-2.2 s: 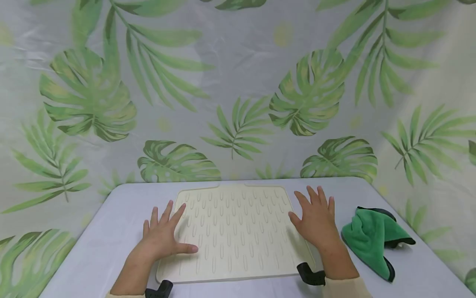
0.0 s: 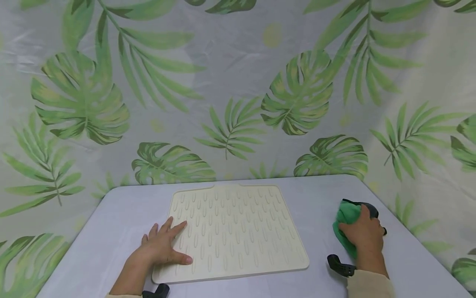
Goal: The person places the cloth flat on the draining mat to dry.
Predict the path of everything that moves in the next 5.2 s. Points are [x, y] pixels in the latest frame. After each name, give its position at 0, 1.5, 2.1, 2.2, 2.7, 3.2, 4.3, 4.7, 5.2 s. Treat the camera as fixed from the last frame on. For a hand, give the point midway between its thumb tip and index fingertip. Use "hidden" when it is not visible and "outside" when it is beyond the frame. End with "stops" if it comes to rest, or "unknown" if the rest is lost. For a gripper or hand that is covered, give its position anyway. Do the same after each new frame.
green cloth with black trim: [353, 223] [345, 205] [331, 199] [328, 198] [321, 198] [309, 197] [275, 199] [265, 196] [258, 198]
right hand: [354, 214] [358, 191] [347, 182] [343, 180] [331, 179] [316, 178] [281, 183] [272, 182] [263, 183]

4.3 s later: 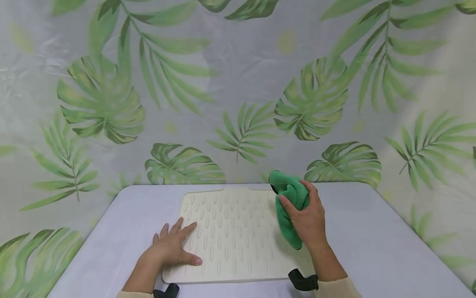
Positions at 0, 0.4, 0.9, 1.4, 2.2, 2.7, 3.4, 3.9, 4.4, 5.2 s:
green cloth with black trim: [289, 204] [280, 201] [273, 203] [258, 208] [254, 218] [249, 229] [246, 237] stops
right hand: [293, 188] [284, 186] [275, 187] [259, 192] [256, 205] [249, 211] [241, 224] [243, 224] [252, 215] [275, 231]

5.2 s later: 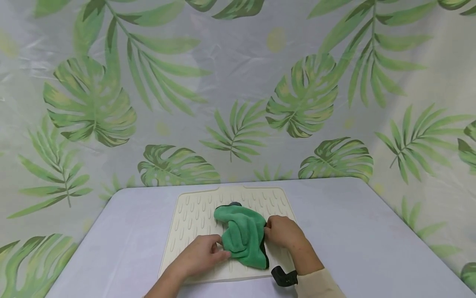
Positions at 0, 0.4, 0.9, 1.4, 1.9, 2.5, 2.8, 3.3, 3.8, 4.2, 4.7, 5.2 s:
green cloth with black trim: [243, 235] [243, 234] [242, 231] [240, 231] [238, 232] [236, 227] [234, 227] [232, 230] [231, 234] [234, 232] [236, 226] [235, 236]
left hand: [232, 251] [233, 250] [232, 242] [232, 239] [230, 238] [211, 225] [207, 223] [222, 221] [215, 227] [216, 233] [213, 228] [210, 225]
right hand: [269, 229] [263, 225] [259, 223] [254, 222] [250, 224] [262, 210] [260, 211] [239, 218] [247, 212] [256, 204] [263, 201] [269, 220]

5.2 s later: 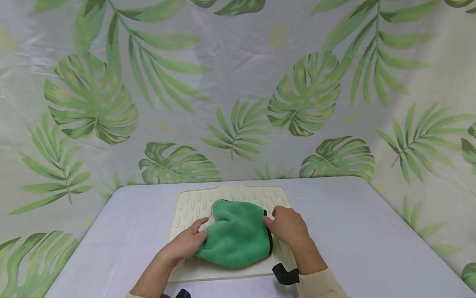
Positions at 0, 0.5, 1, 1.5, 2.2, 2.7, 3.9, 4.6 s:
left hand: [211, 223] [203, 219] [196, 222] [213, 240] [220, 253] [196, 240] [196, 228] [197, 224]
right hand: [270, 219] [270, 221] [277, 209] [269, 214] [269, 214] [273, 206] [272, 211] [274, 205]

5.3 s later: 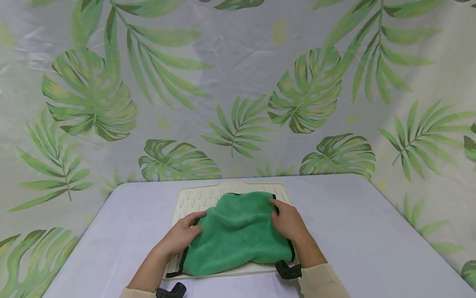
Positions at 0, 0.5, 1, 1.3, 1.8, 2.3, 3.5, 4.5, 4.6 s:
left hand: [208, 218] [196, 206] [196, 217] [189, 218] [202, 210] [205, 215] [200, 204] [202, 198] [202, 198]
right hand: [273, 205] [280, 196] [280, 210] [283, 221] [272, 202] [271, 205] [271, 192] stops

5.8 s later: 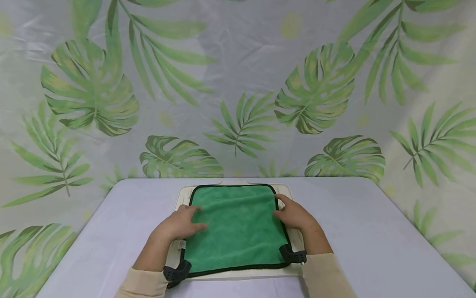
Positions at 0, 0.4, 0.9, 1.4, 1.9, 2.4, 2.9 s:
left hand: [207, 215] [196, 223] [196, 222] [198, 229] [194, 223] [195, 213] [215, 230]
right hand: [276, 203] [275, 228] [285, 231] [288, 233] [286, 224] [277, 207] [270, 215]

